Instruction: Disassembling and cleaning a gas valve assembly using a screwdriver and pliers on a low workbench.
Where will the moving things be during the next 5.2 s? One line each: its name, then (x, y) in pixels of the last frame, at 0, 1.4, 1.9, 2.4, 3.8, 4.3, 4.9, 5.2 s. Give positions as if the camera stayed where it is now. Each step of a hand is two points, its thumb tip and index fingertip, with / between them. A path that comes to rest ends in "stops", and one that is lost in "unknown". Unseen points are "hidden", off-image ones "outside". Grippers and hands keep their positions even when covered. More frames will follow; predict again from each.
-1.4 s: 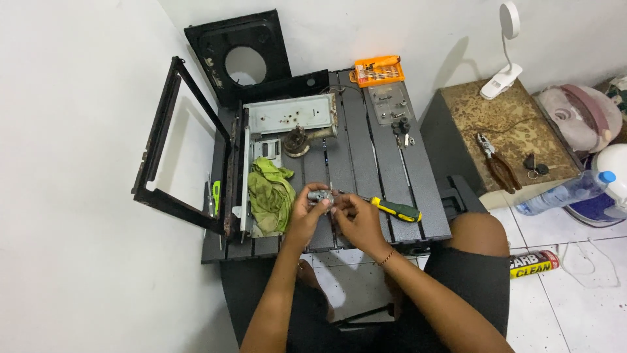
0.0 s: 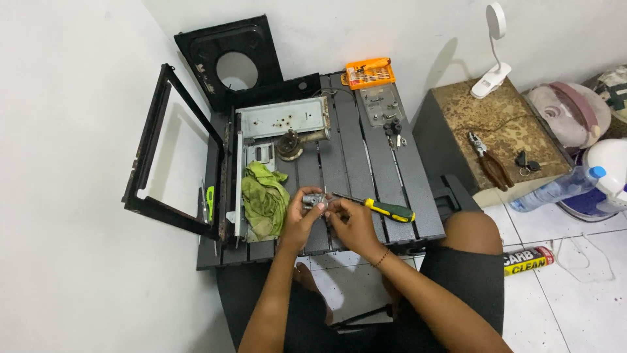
yellow and green screwdriver: (380, 207) (380, 207) (380, 207) (380, 207) (380, 207) (380, 207) (370, 211) (366, 220)
left hand: (326, 203)/(321, 190) (326, 203)/(322, 192) (325, 202)/(323, 193) (319, 200)/(318, 192) (324, 205)/(319, 195) (310, 197)/(309, 189) (305, 197)/(307, 191) (310, 198)/(311, 191)
right hand: (328, 215)/(327, 212) (331, 216)/(328, 214) (326, 218)/(325, 213) (327, 213)/(325, 209) (378, 102)/(373, 103) (368, 143)/(369, 139) (367, 217)/(363, 206) (361, 224)/(359, 217)

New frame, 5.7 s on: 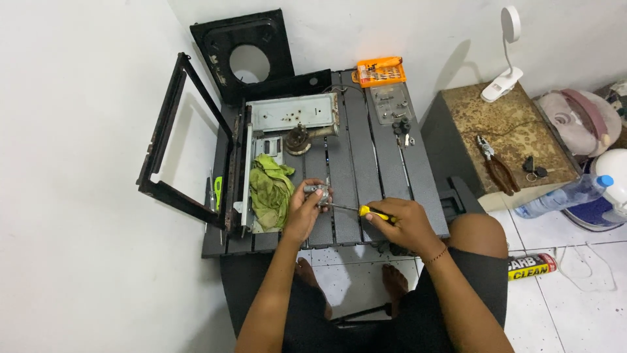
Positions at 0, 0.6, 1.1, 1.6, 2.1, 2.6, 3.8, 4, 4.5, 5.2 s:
yellow and green screwdriver: (372, 213) (374, 215) (379, 215) (380, 211) (377, 212) (375, 213) (376, 215) (376, 216) (379, 204) (386, 206)
left hand: (320, 189)/(320, 183) (324, 191)/(323, 184) (331, 195)/(330, 187) (330, 195)/(329, 188) (325, 191)/(326, 184) (328, 192)/(327, 186) (328, 192)/(326, 185) (327, 192)/(326, 186) (325, 191)/(324, 185) (330, 195)/(326, 186)
right hand: (369, 215)/(366, 209) (372, 218)/(368, 213) (376, 220)/(373, 211) (380, 219)/(375, 209) (375, 221)/(375, 207) (375, 215)/(377, 219) (372, 223)/(375, 211) (372, 224)/(370, 209) (369, 207)/(368, 195) (330, 204)/(329, 207)

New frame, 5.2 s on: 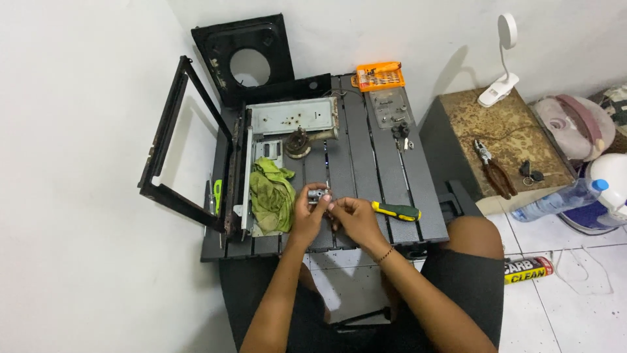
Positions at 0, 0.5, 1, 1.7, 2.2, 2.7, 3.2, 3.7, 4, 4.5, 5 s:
yellow and green screwdriver: (387, 210) (387, 210) (387, 210) (387, 210) (387, 210) (387, 210) (387, 210) (381, 208) (378, 199) stops
left hand: (329, 197)/(326, 188) (330, 197)/(326, 188) (330, 197)/(326, 188) (329, 197)/(326, 189) (327, 195)/(325, 189) (328, 197)/(326, 191) (324, 194)/(322, 187) stops
right hand: (330, 206)/(328, 209) (331, 207)/(330, 211) (331, 209)/(331, 209) (332, 211)/(332, 213) (370, 164)/(370, 161) (386, 106)/(383, 103) (387, 111)/(381, 106) (387, 219)/(385, 202) (382, 208)/(376, 192) stops

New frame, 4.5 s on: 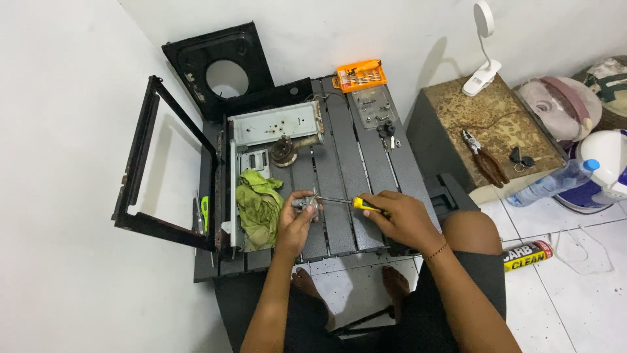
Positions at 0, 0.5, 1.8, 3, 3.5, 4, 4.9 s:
yellow and green screwdriver: (366, 205) (367, 205) (373, 202) (371, 206) (370, 204) (375, 203) (389, 214)
left hand: (312, 205)/(310, 194) (309, 205)/(309, 194) (325, 214)/(321, 200) (321, 211)/(317, 199) (321, 210)/(317, 197) (320, 210)/(314, 198) (329, 215)/(319, 200)
right hand: (368, 212)/(361, 198) (370, 214)/(361, 199) (368, 208)/(371, 205) (369, 217)/(372, 204) (368, 214)/(363, 200) (364, 209)/(360, 195) (328, 200)/(325, 198)

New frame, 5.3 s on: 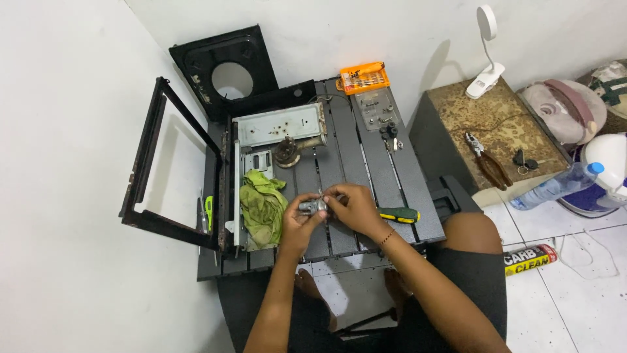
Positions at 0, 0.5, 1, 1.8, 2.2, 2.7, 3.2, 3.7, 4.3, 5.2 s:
yellow and green screwdriver: (391, 214) (391, 214) (391, 214) (373, 211) (374, 194) (370, 197) (370, 197) (370, 191) (375, 196) (369, 188)
left hand: (324, 213)/(316, 198) (301, 202)/(306, 196) (302, 199)/(310, 196) (309, 201)/(315, 196) (312, 202)/(317, 195) (312, 201)/(318, 195) (313, 201)/(319, 195) (323, 204)/(325, 197) (319, 203)/(322, 195) (325, 206)/(322, 196)
right hand: (329, 199)/(325, 195) (316, 217)/(310, 198) (317, 211)/(314, 192) (366, 218)/(366, 200) (375, 201)/(368, 191) (372, 205)/(362, 193) (372, 205)/(364, 193) (375, 202)/(369, 189) (376, 204)/(372, 193) (370, 191)/(371, 188)

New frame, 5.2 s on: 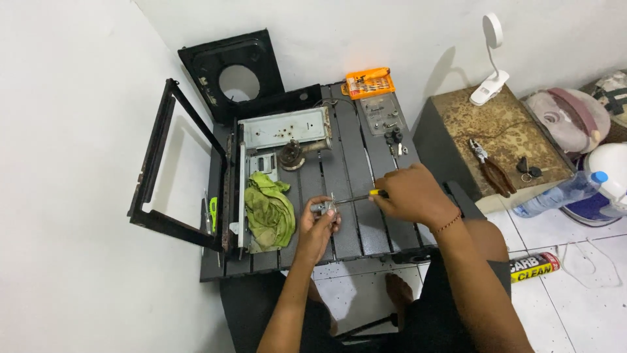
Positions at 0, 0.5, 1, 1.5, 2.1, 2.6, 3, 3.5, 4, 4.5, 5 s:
yellow and green screwdriver: (377, 193) (382, 199) (382, 202) (382, 201) (378, 203) (405, 222) stops
left hand: (333, 210)/(329, 200) (335, 211)/(331, 202) (334, 212)/(333, 200) (333, 211)/(332, 198) (328, 209)/(329, 197) (337, 214)/(333, 198) (339, 216)/(335, 199) (341, 218)/(334, 200) (343, 220)/(336, 201) (337, 218)/(331, 201) (333, 216)/(330, 201)
right hand: (379, 196)/(379, 193) (382, 208)/(380, 192) (381, 211)/(378, 196) (381, 208)/(373, 200) (371, 207)/(375, 198) (343, 206)/(342, 209) (343, 207)/(343, 208) (341, 206)/(343, 209) (341, 206)/(345, 206) (339, 211)/(342, 208) (339, 210)/(340, 210)

